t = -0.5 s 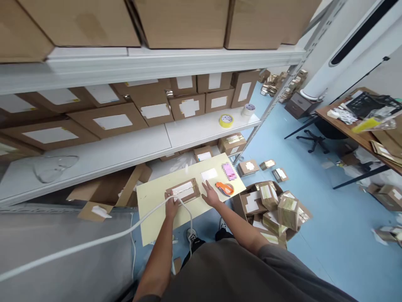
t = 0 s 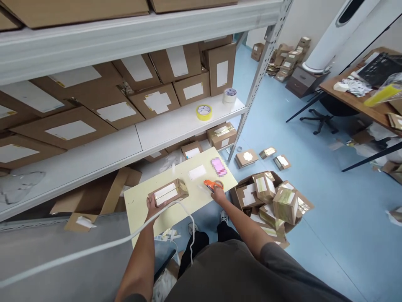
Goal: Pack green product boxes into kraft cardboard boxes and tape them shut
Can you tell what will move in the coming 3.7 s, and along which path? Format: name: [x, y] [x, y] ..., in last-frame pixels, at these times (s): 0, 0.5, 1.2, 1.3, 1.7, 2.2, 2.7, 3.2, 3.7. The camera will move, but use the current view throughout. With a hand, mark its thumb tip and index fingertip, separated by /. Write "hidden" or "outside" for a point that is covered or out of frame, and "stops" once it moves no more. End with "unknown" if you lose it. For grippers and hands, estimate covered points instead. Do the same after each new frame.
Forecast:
small kraft cardboard box: [168, 194] [169, 195] [166, 202] [164, 203] [158, 206] [160, 204] [160, 204] [164, 202] [166, 200]
orange and blue tape dispenser: [213, 185] [198, 190] [169, 199] [169, 200] [166, 200] [169, 199] [179, 194] [178, 193] [175, 195]
left hand: [168, 201]/[155, 194] [169, 200]/[156, 195] [156, 203]/[154, 198] [152, 202]/[159, 198] [149, 202]/[157, 200] [147, 203]/[150, 202] [143, 207]/[145, 207] [156, 201]/[158, 201] [160, 197]/[159, 197]

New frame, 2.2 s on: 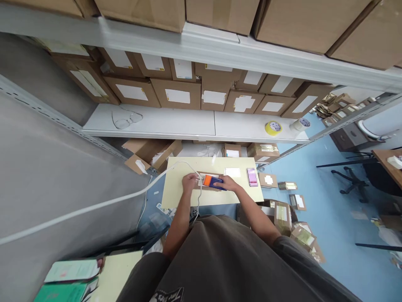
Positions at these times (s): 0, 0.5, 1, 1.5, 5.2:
orange and blue tape dispenser: [214, 182] [220, 181] [219, 180] [218, 180] [238, 184]
left hand: [196, 176]/[197, 176] [188, 176]/[189, 177] [196, 177]/[196, 177] [201, 176]/[197, 175] [198, 172]/[197, 173]
right hand: [215, 184]/[219, 185] [218, 183]/[223, 184] [218, 182]/[220, 180] [215, 184]/[221, 182] [236, 184]/[242, 185]

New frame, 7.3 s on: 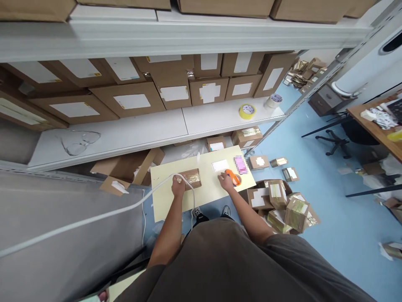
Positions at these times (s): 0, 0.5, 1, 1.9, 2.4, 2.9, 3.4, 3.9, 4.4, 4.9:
white adhesive label: [220, 165] [220, 165] [220, 165] [218, 166] [223, 162] [205, 173] [199, 174] [192, 172] [197, 163] [207, 161]
right hand: [214, 176]/[216, 174] [202, 180]/[202, 172] [210, 181]/[212, 173] [222, 165]/[225, 161] [220, 166]/[223, 165] [210, 170]/[209, 168] [206, 168]/[208, 169] [211, 161]/[212, 161] [210, 167]/[210, 170] [219, 170]/[220, 172]

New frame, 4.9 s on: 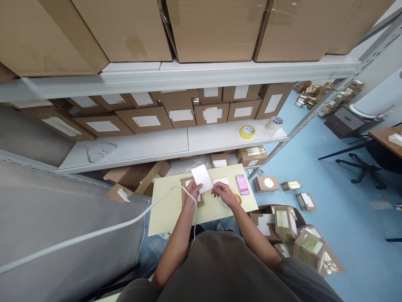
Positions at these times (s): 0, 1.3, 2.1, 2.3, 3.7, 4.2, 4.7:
white adhesive label: [202, 178] [204, 194] [199, 193] [173, 181] [159, 187] [187, 192] [190, 192]
translucent label backing paper: hidden [211, 184] [205, 192] [206, 188] hidden hidden hidden
left hand: [204, 184]/[200, 180] [202, 189]/[204, 190] [195, 188]/[195, 189] [164, 181]/[164, 185] [168, 200]/[159, 187] unknown
right hand: [211, 188]/[213, 191] [207, 193]/[207, 195] [209, 191]/[213, 195] [215, 186]/[221, 190] [162, 194]/[168, 199] [185, 198]/[189, 198] [193, 205]/[196, 203]

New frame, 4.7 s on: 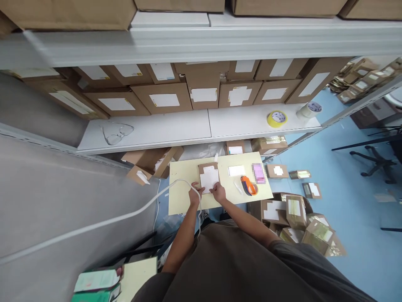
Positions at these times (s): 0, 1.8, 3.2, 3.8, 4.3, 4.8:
small kraft cardboard box: [209, 178] [209, 178] [244, 178] [378, 288] outside hidden
left hand: [203, 188]/[199, 184] [207, 184]/[206, 176] [235, 190]/[235, 181] [369, 297]/[358, 279] unknown
right hand: [211, 191]/[215, 189] [209, 197]/[206, 188] [242, 199]/[248, 192] outside outside outside/[385, 296]

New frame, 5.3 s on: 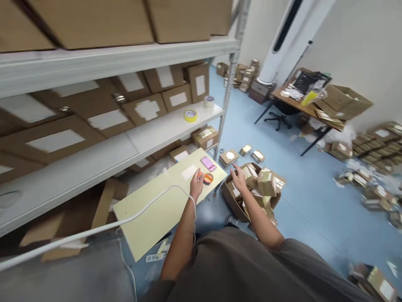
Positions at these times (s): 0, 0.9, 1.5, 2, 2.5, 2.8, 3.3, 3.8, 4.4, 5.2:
orange and blue tape dispenser: [207, 179] [201, 176] [201, 170] [184, 166] [154, 187] [146, 179] [161, 157] [163, 131] [161, 126] [148, 147]
left hand: [204, 173]/[201, 168] [187, 182]/[187, 182] [193, 178]/[193, 179] [167, 162]/[170, 163] [125, 186]/[135, 185] [119, 178]/[131, 177] [125, 155]/[133, 158] [134, 156]/[101, 159] [131, 179]/[121, 178] outside
right hand: [231, 169]/[230, 164] [204, 178]/[203, 179] [204, 176]/[204, 173] [186, 172]/[183, 166] [158, 191]/[165, 185] [153, 184]/[162, 178] [167, 164]/[171, 161] [166, 139]/[166, 134] [158, 136]/[158, 132] [107, 290]/[112, 288]

